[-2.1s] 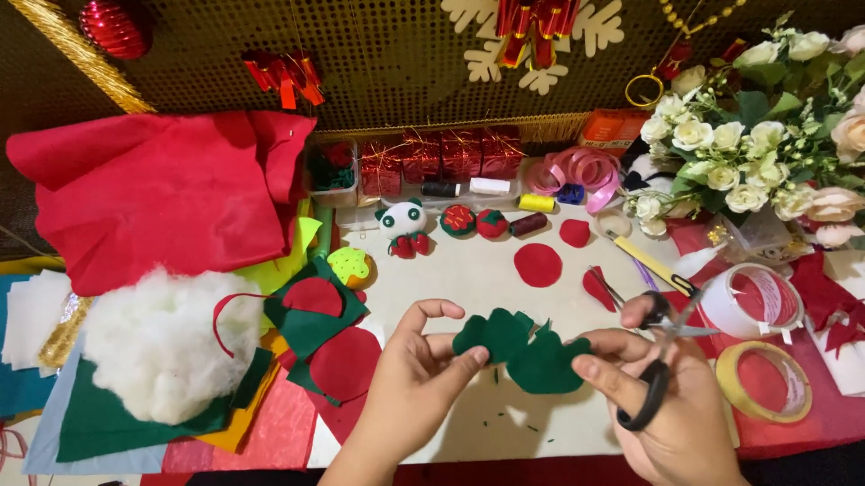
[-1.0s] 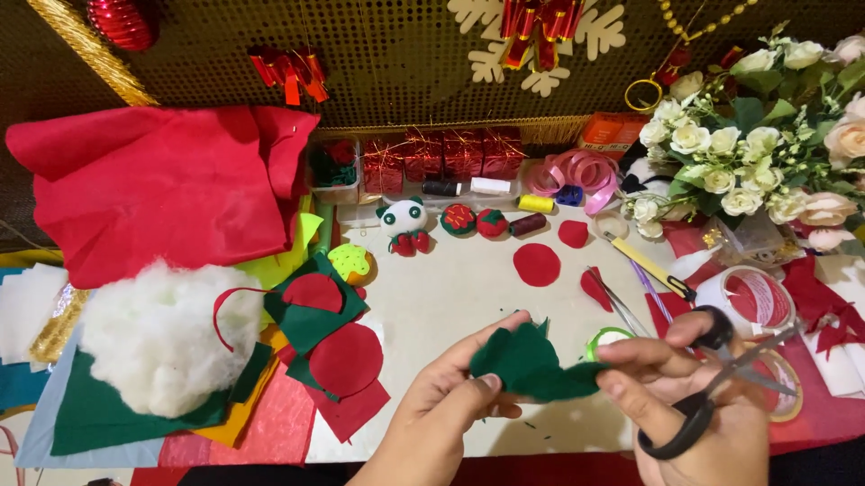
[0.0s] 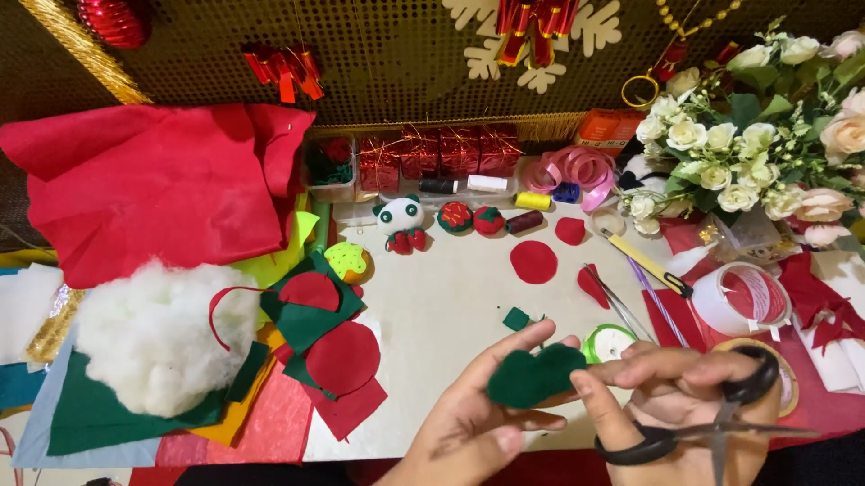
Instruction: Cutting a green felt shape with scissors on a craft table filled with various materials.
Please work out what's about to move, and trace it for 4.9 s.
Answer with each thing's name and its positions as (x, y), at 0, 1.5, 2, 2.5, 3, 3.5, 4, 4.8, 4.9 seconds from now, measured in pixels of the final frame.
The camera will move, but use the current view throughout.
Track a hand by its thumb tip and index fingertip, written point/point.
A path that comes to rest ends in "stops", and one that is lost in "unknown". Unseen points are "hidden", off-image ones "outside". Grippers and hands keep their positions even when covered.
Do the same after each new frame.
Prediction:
green felt cutout: (535, 375) (522, 410) (521, 411) (517, 408) (519, 418) (531, 400) (540, 405) (523, 416) (524, 423)
black-handled scissors: (716, 424) (652, 392) (650, 424) (648, 409) (650, 403) (661, 390) (661, 386) (651, 409) (656, 416)
left hand: (525, 416)/(547, 327) (524, 406)/(497, 372) (499, 389)/(486, 347) (519, 398)/(492, 347) (529, 411)/(473, 349) (539, 417)/(445, 309) (544, 403)/(464, 305) (523, 412)/(468, 327) (535, 438)/(456, 319)
right hand: (580, 379)/(687, 376) (541, 415)/(606, 369) (527, 431)/(605, 384) (542, 411)/(607, 382) (551, 408)/(608, 379) (570, 391)/(629, 365) (561, 388)/(600, 374) (545, 414)/(612, 387) (548, 415)/(615, 390)

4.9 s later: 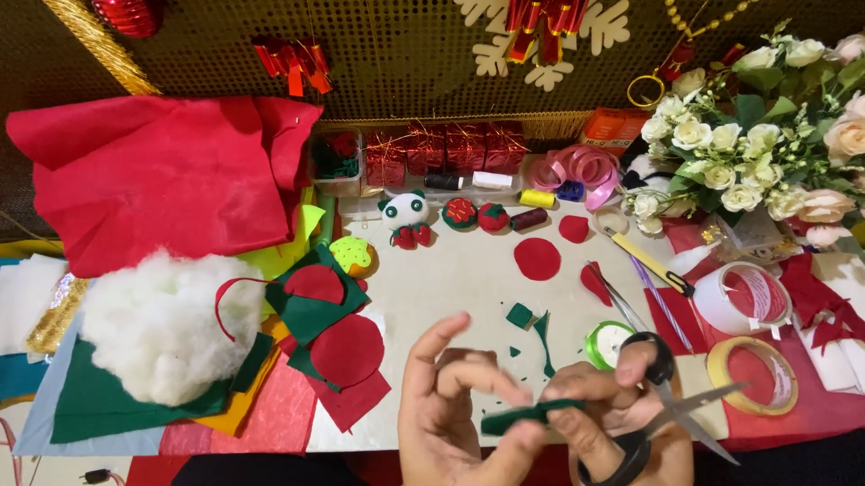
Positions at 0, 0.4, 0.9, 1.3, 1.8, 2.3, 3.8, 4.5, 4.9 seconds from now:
green felt cutout: (531, 414) (541, 408) (540, 420) (548, 423) (549, 426) (552, 413) (528, 426) outside (504, 485)
black-handled scissors: (662, 409) (673, 399) (690, 404) (694, 430) (690, 429) (677, 391) (669, 393) (621, 462) (620, 466)
left hand: (545, 427)/(465, 312) (557, 413)/(485, 322) (554, 420)/(499, 335) (557, 426)/(490, 329) (557, 418)/(494, 329) (572, 428)/(502, 319) (554, 419)/(487, 322) outside/(492, 431) outside/(496, 440)
right hand: (554, 408)/(622, 384) (572, 416)/(632, 383) (577, 419)/(641, 383) (572, 424)/(645, 397) (566, 425)/(637, 395) (581, 411)/(635, 370) (572, 427)/(604, 387) (654, 468)/(654, 436) (657, 463)/(660, 441)

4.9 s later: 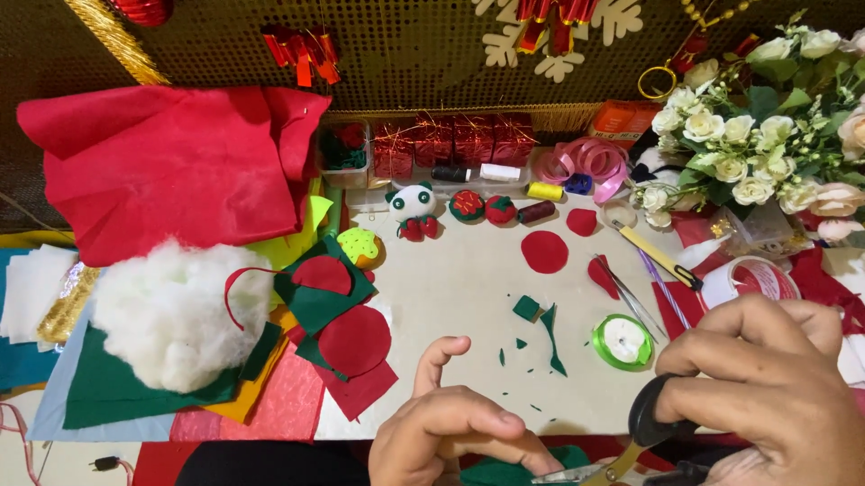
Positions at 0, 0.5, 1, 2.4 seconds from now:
green felt cutout: (520, 470) (521, 466) (528, 467) (521, 410)
black-handled scissors: (632, 455) (634, 455) (635, 456) (608, 409)
left hand: outside/(510, 426) outside/(515, 422) (504, 483)/(526, 425) (532, 401)/(492, 328)
right hand: (672, 451)/(672, 431) (669, 449)/(684, 434) (661, 468)/(681, 432) (564, 451)/(587, 408)

